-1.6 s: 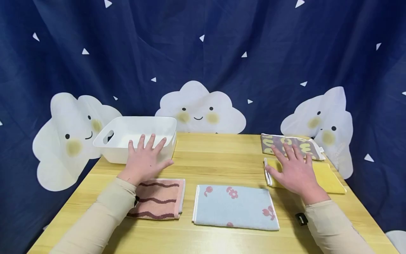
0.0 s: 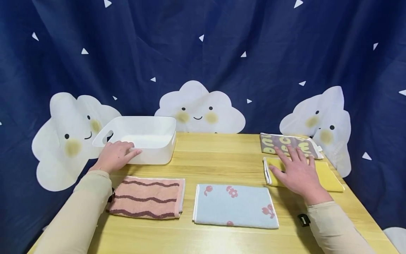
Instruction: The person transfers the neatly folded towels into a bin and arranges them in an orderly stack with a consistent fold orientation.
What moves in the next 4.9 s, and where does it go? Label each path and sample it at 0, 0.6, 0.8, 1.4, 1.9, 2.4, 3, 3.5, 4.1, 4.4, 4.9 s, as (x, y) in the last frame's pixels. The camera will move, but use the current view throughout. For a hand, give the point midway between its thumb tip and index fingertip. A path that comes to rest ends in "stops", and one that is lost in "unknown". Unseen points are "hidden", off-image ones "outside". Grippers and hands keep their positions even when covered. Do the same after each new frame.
white plastic bin: (136, 139) (142, 138) (145, 138) (159, 140) (172, 141) (181, 140) (194, 140) (208, 141) (217, 141) (219, 140) (224, 140)
left hand: (134, 153) (141, 153) (145, 153) (159, 156) (177, 155) (189, 155) (203, 155) (217, 156) (226, 155) unknown
right hand: (272, 157) (272, 156) (271, 156) (269, 157) (270, 157) (270, 156) (269, 155) (268, 155) (261, 153) (261, 154) (262, 158)

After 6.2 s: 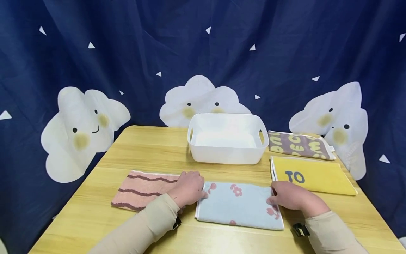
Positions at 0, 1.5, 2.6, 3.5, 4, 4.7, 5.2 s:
light blue floral towel: (239, 205) (229, 143) (226, 132) (225, 141) stops
left hand: (202, 195) (194, 131) (194, 124) (195, 126) (196, 127) (180, 148) (167, 189)
right hand: (271, 201) (263, 138) (254, 129) (262, 123) (261, 129) stops

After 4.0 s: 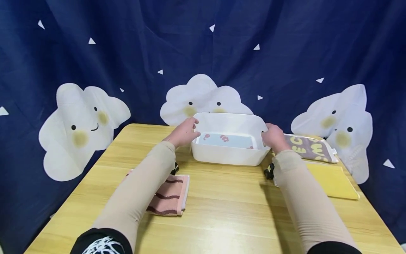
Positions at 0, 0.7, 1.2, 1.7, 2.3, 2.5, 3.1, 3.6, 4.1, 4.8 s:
pink towel with wavy stripes: (167, 195) (167, 195) (154, 192) (155, 194) (176, 192) (186, 192) (219, 190) (228, 190) stops
left hand: (198, 127) (181, 148) (167, 189) (170, 194) (192, 192) (202, 193) (236, 191) (244, 190) (229, 181) (197, 182)
right hand: (264, 130) (264, 130) (264, 130) (264, 130) (264, 130) (264, 131) (264, 130) (264, 130) (273, 127) (259, 183)

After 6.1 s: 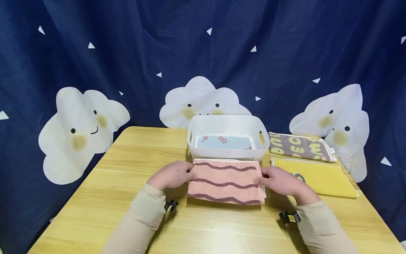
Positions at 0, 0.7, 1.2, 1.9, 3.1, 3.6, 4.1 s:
pink towel with wavy stripes: (226, 182) (228, 167) (228, 150) (226, 132) (224, 142) stops
left hand: (193, 177) (193, 163) (192, 149) (196, 130) (197, 129) (191, 132) (189, 133)
right hand: (254, 180) (262, 167) (261, 150) (255, 130) (253, 129) (253, 129) (265, 128)

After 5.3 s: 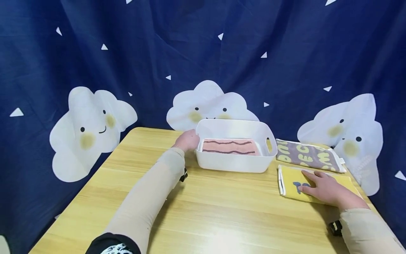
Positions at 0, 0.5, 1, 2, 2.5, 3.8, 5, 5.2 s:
yellow towel with blue letters: (319, 186) (317, 187) (309, 191) (273, 198) (235, 197) (239, 199) (238, 198) (238, 195)
left hand: (196, 136) (197, 136) (196, 136) (197, 136) (197, 136) (203, 180) (200, 192) (200, 190)
right hand: (302, 180) (299, 181) (290, 186) (251, 194) (219, 193) (270, 192) stops

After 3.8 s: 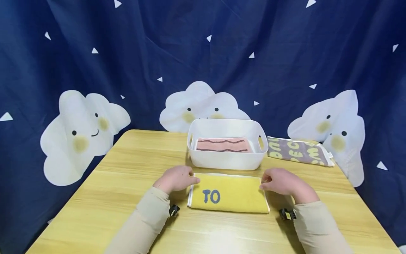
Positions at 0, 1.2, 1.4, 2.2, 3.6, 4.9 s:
yellow towel with blue letters: (228, 193) (228, 193) (228, 191) (227, 178) (228, 156) (226, 135)
left hand: (196, 179) (194, 190) (194, 188) (192, 173) (191, 151) (196, 131)
right hand: (262, 187) (260, 191) (261, 189) (259, 176) (262, 154) (254, 132)

